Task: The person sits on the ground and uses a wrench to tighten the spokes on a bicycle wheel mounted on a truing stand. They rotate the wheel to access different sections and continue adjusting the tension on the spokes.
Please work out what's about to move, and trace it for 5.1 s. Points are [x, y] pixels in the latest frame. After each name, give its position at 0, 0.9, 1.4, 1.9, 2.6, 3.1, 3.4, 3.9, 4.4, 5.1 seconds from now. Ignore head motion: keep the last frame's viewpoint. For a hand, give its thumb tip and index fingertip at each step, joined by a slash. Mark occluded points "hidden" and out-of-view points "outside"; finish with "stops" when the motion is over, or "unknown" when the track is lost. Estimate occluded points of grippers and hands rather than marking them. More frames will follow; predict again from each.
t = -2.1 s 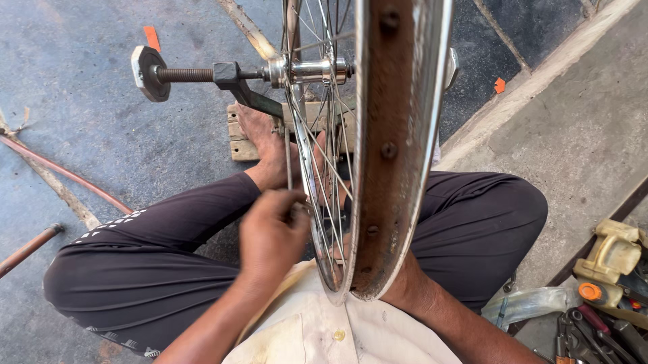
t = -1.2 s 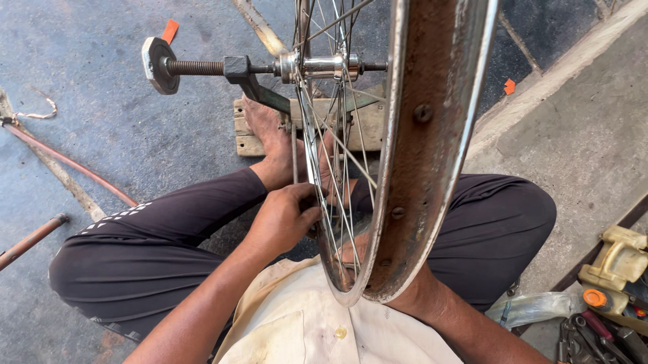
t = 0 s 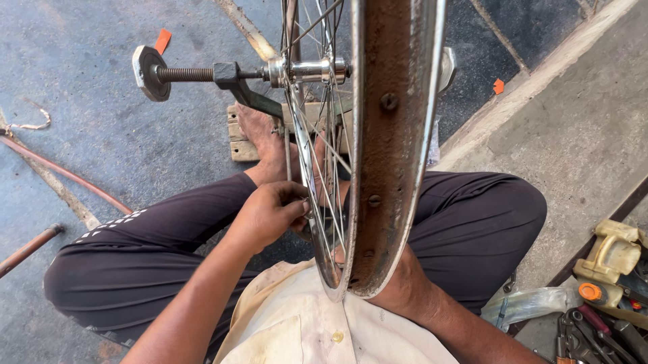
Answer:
spoked bicycle wheel with rusty rim: [371, 142] [382, 142] stops
left hand: [305, 205]/[308, 199] [318, 216]/[323, 198] [328, 211]/[309, 200] [316, 220]/[316, 199] [308, 219]/[311, 193] [313, 216]/[321, 200] [309, 223]/[326, 206] [317, 216]/[312, 195] [310, 205]/[304, 195] [315, 222]/[316, 207]
right hand: [338, 280]/[340, 253] [340, 280]/[342, 257] [340, 280]/[343, 255] [339, 279]/[336, 251] [338, 283]/[336, 256] [338, 285]/[336, 257] [343, 294]/[345, 255] [342, 282]/[338, 253] [337, 282]/[335, 256] [343, 289]/[339, 258]

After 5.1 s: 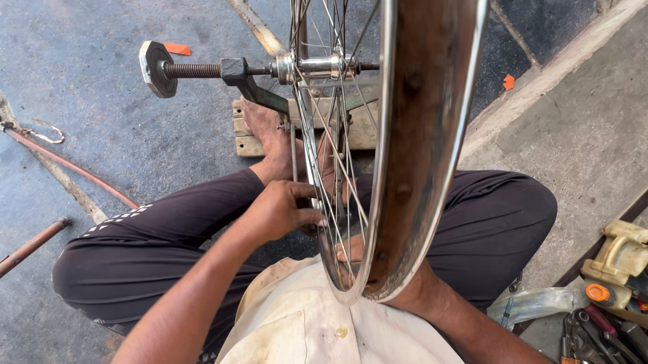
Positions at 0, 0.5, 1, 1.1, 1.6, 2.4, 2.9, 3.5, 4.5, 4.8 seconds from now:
small round metal spoke wrench: [317, 205] [318, 205] [317, 209] [317, 210] [275, 191] [279, 195] [281, 195] [309, 200] [317, 197] [312, 187]
left hand: [319, 220]/[321, 205] [325, 218]/[319, 196] [314, 214]/[321, 203] [317, 209]/[322, 202] [271, 186]/[275, 177] [274, 193]/[281, 183] [279, 196]/[282, 183] [308, 202]/[308, 190] [321, 204]/[326, 195] [310, 188]/[314, 177]
right hand: [347, 288]/[344, 256] [345, 285]/[347, 257] [347, 273]/[343, 249] [347, 250]/[339, 232] [422, 323]/[407, 293] [341, 259]/[337, 238] [343, 272]/[342, 246] [348, 282]/[345, 247] [343, 282]/[340, 254] [345, 280]/[342, 250]

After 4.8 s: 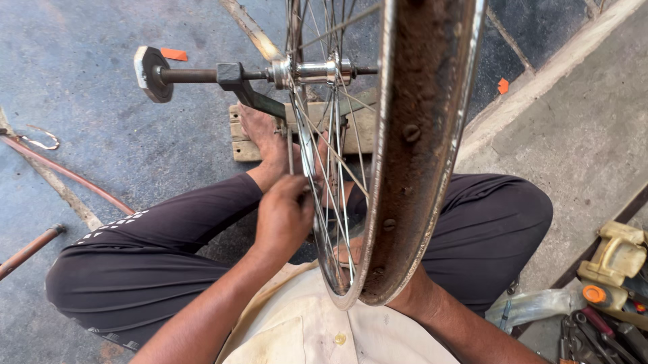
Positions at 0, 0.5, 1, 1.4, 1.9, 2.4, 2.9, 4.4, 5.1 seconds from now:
spoked bicycle wheel with rusty rim: [391, 142] [370, 143] [391, 144] [399, 144] [390, 144] [392, 141] [390, 143] stops
small round metal spoke wrench: [309, 192] [311, 221] [318, 233] [320, 217] [317, 221] [307, 212] [313, 210] [302, 217] [310, 205]
left hand: [307, 194]/[311, 182] [311, 222]/[319, 217] [313, 233]/[337, 222] [320, 230]/[319, 216] [321, 233]/[324, 216] [310, 221]/[310, 203] [312, 220]/[310, 202] [294, 219]/[300, 205] [307, 208]/[313, 194]
right hand: [342, 286]/[340, 255] [340, 281]/[342, 253] [346, 300]/[350, 260] [346, 283]/[340, 253] [345, 290]/[341, 256] [339, 284]/[331, 256] stops

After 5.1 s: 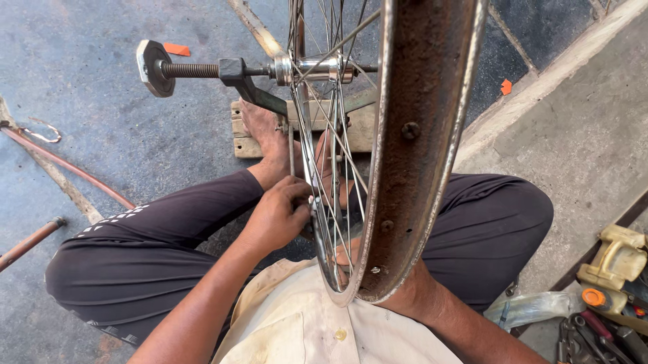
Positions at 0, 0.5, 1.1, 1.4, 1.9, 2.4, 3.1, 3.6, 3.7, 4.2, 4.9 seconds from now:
small round metal spoke wrench: [311, 202] [309, 196] [316, 198] [313, 193] [296, 197] [309, 209] [315, 200] [312, 200] [315, 197] [308, 195] [311, 215]
left hand: [308, 205]/[313, 191] [308, 208]/[307, 185] [318, 209]/[311, 189] [314, 201]/[321, 187] [296, 193]/[295, 185] [306, 208]/[313, 201] [319, 207]/[319, 203] [319, 213]/[314, 200] [322, 211]/[313, 195] [313, 206]/[308, 190] [309, 220]/[321, 209]

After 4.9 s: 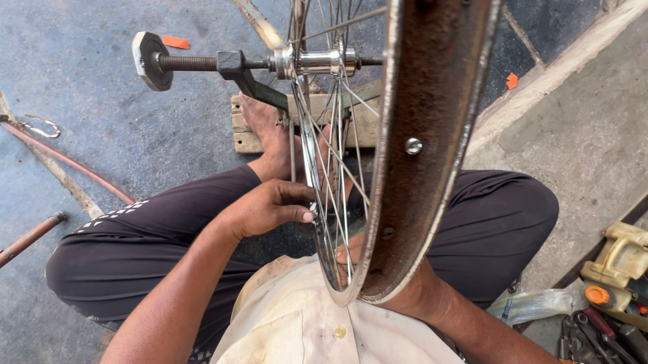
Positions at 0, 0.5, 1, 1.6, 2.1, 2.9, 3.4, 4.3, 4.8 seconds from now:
spoked bicycle wheel with rusty rim: [394, 142] [391, 142] [401, 141] [378, 140] [384, 137] [403, 140] stops
small round metal spoke wrench: [314, 212] [313, 202] [324, 236] [316, 201] [318, 202] [322, 202] [318, 208] [325, 202] [327, 198]
left hand: [312, 217]/[324, 206] [317, 201]/[303, 194] [317, 243]/[342, 220] [320, 213]/[321, 192] [318, 262]/[314, 238] [324, 276]/[320, 255] [325, 280]/[320, 262] [332, 291]/[324, 268] [329, 286]/[320, 265]
right hand: [344, 293]/[343, 258] [342, 286]/[341, 253] [351, 304]/[353, 278] [350, 263]/[351, 234] [321, 223]/[318, 195] [322, 214]/[314, 190] [317, 220]/[316, 201] [318, 200]/[318, 192] [319, 204]/[324, 188]

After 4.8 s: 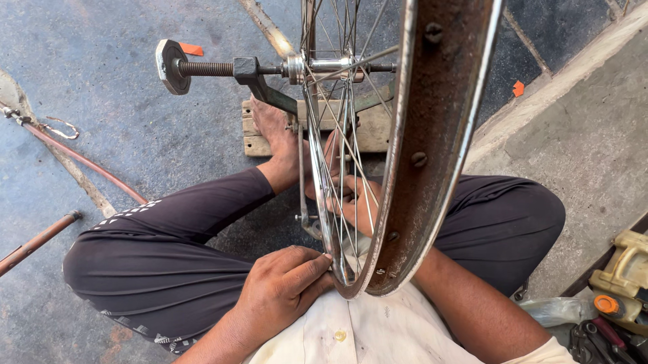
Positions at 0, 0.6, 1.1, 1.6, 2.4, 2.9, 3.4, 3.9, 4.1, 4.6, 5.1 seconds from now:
spoked bicycle wheel with rusty rim: [405, 142] [402, 142] [410, 141] [395, 144] [405, 143] [397, 141] [396, 139] [392, 142] [391, 142] [400, 142] [397, 142]
small round metal spoke wrench: [333, 197] [329, 203] [332, 195] [320, 197] [325, 193] [321, 203] [332, 197] [331, 199] [331, 198] [328, 202] [329, 212]
left hand: [335, 282]/[327, 262] [331, 273]/[324, 249] [336, 279]/[330, 255] [335, 276]/[330, 253] [338, 279]/[333, 257] [340, 282]/[331, 261] [347, 293]/[337, 271] [347, 291]/[337, 268] [347, 289]/[336, 268] [351, 299]/[339, 274] [308, 216]/[307, 208]
right hand: [325, 203]/[330, 187] [326, 206]/[321, 196] [330, 188]/[332, 179] [326, 194]/[311, 190] [316, 205]/[320, 195] [330, 203]/[323, 192] [336, 205]/[336, 190] [326, 209]/[331, 193] [324, 210]/[330, 189] [326, 211]/[324, 194] [330, 217]/[321, 212]

